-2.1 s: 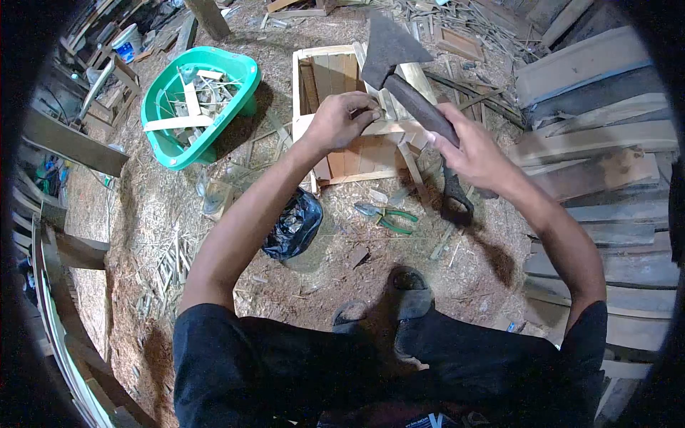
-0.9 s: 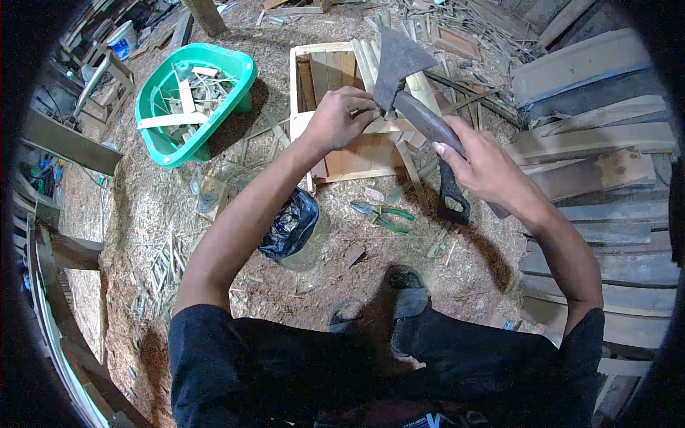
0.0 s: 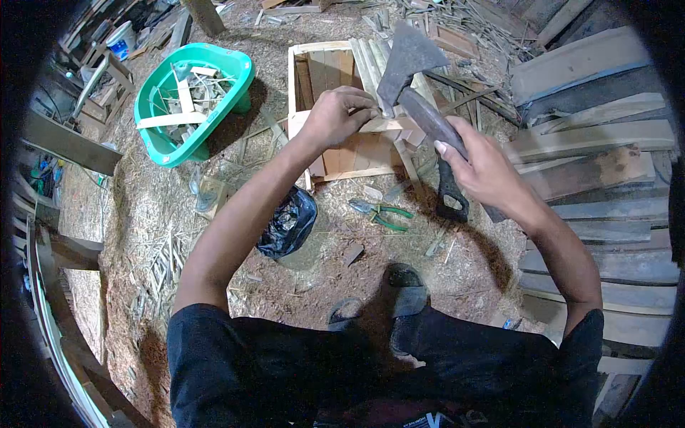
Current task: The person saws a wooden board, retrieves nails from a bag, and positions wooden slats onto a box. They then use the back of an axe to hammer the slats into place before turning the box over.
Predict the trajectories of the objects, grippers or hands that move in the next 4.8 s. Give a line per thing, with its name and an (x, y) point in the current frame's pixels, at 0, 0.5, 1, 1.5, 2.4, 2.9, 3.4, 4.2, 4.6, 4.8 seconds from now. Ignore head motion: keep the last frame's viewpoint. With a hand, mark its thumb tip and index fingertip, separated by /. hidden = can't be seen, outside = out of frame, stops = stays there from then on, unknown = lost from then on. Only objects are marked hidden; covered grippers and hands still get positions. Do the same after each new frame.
axe with dark wooden handle: (422, 107) (425, 105) (427, 102) (424, 104) (419, 101) (424, 94) (425, 85) (425, 85) (424, 92) (416, 102)
left hand: (372, 113)/(373, 105) (364, 93)/(353, 99) (370, 96)/(365, 98) (371, 102)/(366, 95) (371, 101)/(356, 73) (373, 99)/(359, 74) (370, 99)/(362, 77) (371, 100)/(358, 75) (374, 101)/(367, 79) (368, 99)/(369, 81)
right hand: (443, 146)/(442, 128) (442, 142)/(444, 124) (441, 137)/(441, 120) (439, 139)/(439, 124) (444, 137)/(442, 121) (448, 131)/(443, 114) (449, 129)/(446, 107) (451, 127)/(449, 105) (449, 136)/(447, 116) (446, 142)/(443, 119)

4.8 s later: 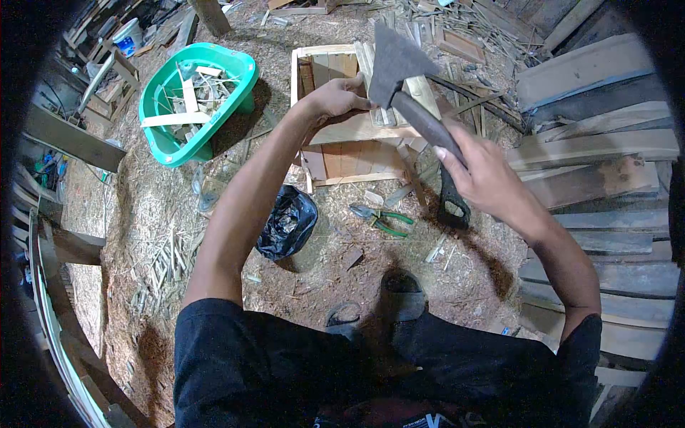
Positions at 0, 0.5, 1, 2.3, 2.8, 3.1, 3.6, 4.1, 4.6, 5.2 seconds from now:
axe with dark wooden handle: (416, 110) (413, 117) (411, 117) (416, 116) (424, 105) (412, 125) (415, 124) (419, 117) (421, 116) (417, 123)
right hand: (446, 152)/(444, 127) (442, 158)/(438, 133) (439, 158)/(437, 134) (440, 160)/(438, 137) (445, 154)/(446, 130) (437, 164)/(435, 142) (438, 163)/(437, 141) (441, 160)/(438, 136) (443, 161)/(443, 137) (440, 165)/(438, 142)

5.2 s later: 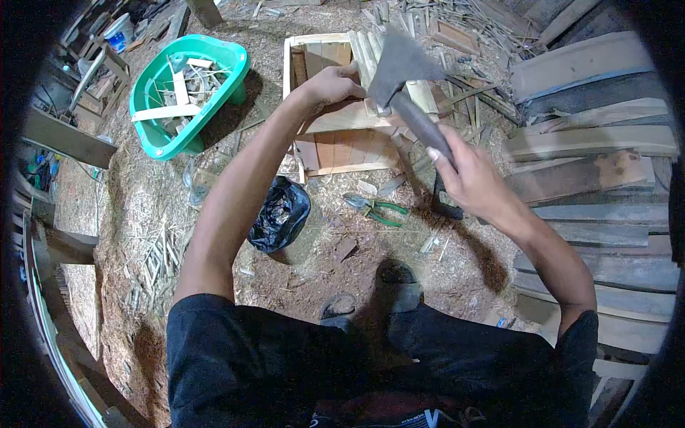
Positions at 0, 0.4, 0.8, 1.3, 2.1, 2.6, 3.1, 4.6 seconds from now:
axe with dark wooden handle: (413, 110) (430, 88) (424, 98) (422, 90) (436, 73) (411, 98) (408, 109) (408, 114)
left hand: (368, 95)/(356, 70) (370, 96)/(356, 70) (367, 96)/(355, 70) (368, 97)/(362, 72) (366, 97)/(353, 70) (366, 96)/(359, 72) (365, 97)/(355, 70) (362, 134)/(341, 89)
right hand: (436, 153)/(434, 129) (444, 140)/(447, 115) (444, 143)/(443, 120) (436, 144)/(438, 120) (449, 122)/(453, 96) (436, 147)/(434, 119) (427, 149)/(428, 120) (402, 129)/(413, 114)

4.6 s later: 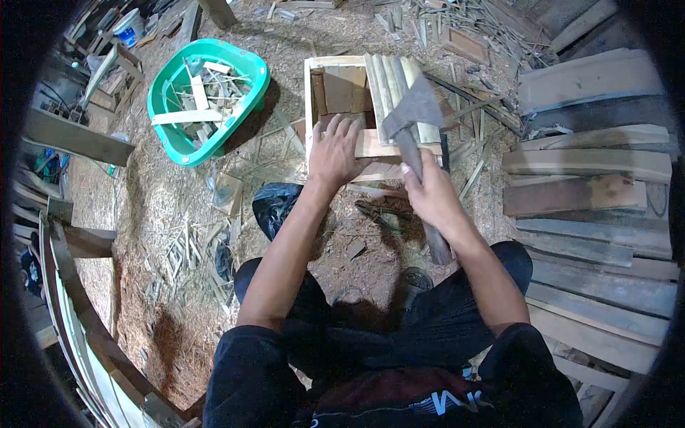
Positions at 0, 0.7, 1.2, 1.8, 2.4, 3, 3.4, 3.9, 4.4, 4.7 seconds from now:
axe with dark wooden handle: (413, 153) (412, 127) (416, 132) (404, 149) (412, 141) (408, 146) (408, 146) (402, 152) stops
right hand: (407, 167)/(418, 151) (407, 135)/(410, 119) (411, 151)/(419, 130) (403, 163)/(407, 140) (408, 156)/(414, 142) (404, 166)/(412, 144) (406, 161)/(412, 146) (402, 173)/(407, 155) (405, 164)/(411, 149) (401, 169)/(408, 153)

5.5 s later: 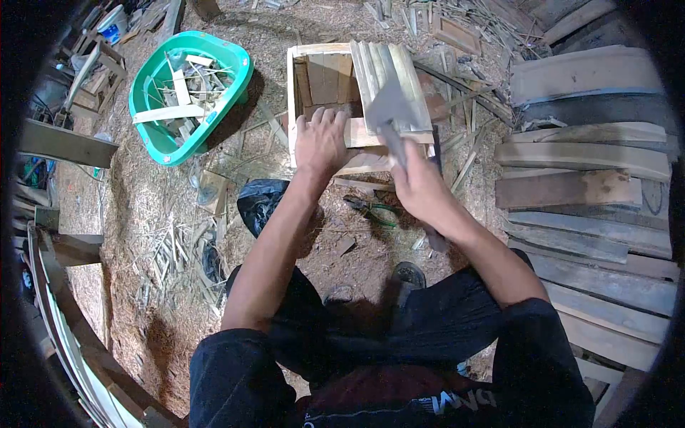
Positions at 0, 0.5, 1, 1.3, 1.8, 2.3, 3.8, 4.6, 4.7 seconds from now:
axe with dark wooden handle: (396, 143) (393, 147) (393, 142) (393, 144) (387, 144) (394, 137) (445, 115) (439, 112) (434, 101)
slatted wooden box: (355, 107) (357, 109) (356, 106) (357, 107) (357, 106) (354, 106) (358, 112) (348, 114) (340, 115)
left hand: (365, 148)/(341, 117) (359, 149)/(344, 118) (359, 151)/(341, 119) (353, 139)/(343, 112) (366, 147)/(343, 120) (357, 146)/(337, 120) (367, 155)/(344, 114) (296, 118)/(296, 127) (293, 125)/(294, 130)
right hand: (397, 162)/(403, 142) (398, 168)/(403, 149) (394, 161)/(401, 146) (394, 162)/(399, 145) (391, 167)/(395, 152) (392, 159)/(396, 141) (429, 126)/(431, 123) (425, 112)/(432, 111) (422, 99)/(428, 102)

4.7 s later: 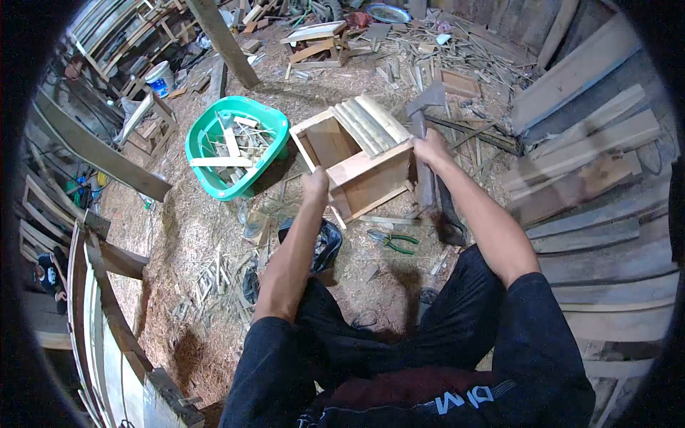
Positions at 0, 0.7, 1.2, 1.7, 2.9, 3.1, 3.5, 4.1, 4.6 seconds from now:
axe with dark wooden handle: (423, 137) (427, 137) (412, 122) (390, 142) (400, 149) (405, 150) (417, 155) (452, 141) (408, 139)
slatted wooden box: (354, 157) (350, 159) (347, 164) (339, 176) (347, 174) (347, 174) (344, 174) (355, 143) (350, 145)
left hand: (321, 166)/(322, 172) (367, 156)/(356, 170) (349, 187)/(333, 188) (331, 204)/(320, 203) (362, 166)/(337, 152) (363, 153)/(346, 156) (363, 136)/(349, 146) (376, 115)/(362, 126) (372, 140)/(365, 122)
right hand: (412, 137)/(420, 140) (417, 143)/(428, 136) (401, 128)/(410, 123) (380, 147)/(385, 142) (389, 149)/(388, 150) (392, 149)/(391, 152) (405, 151)/(404, 155) (439, 134)/(445, 137) (396, 138)/(404, 137)

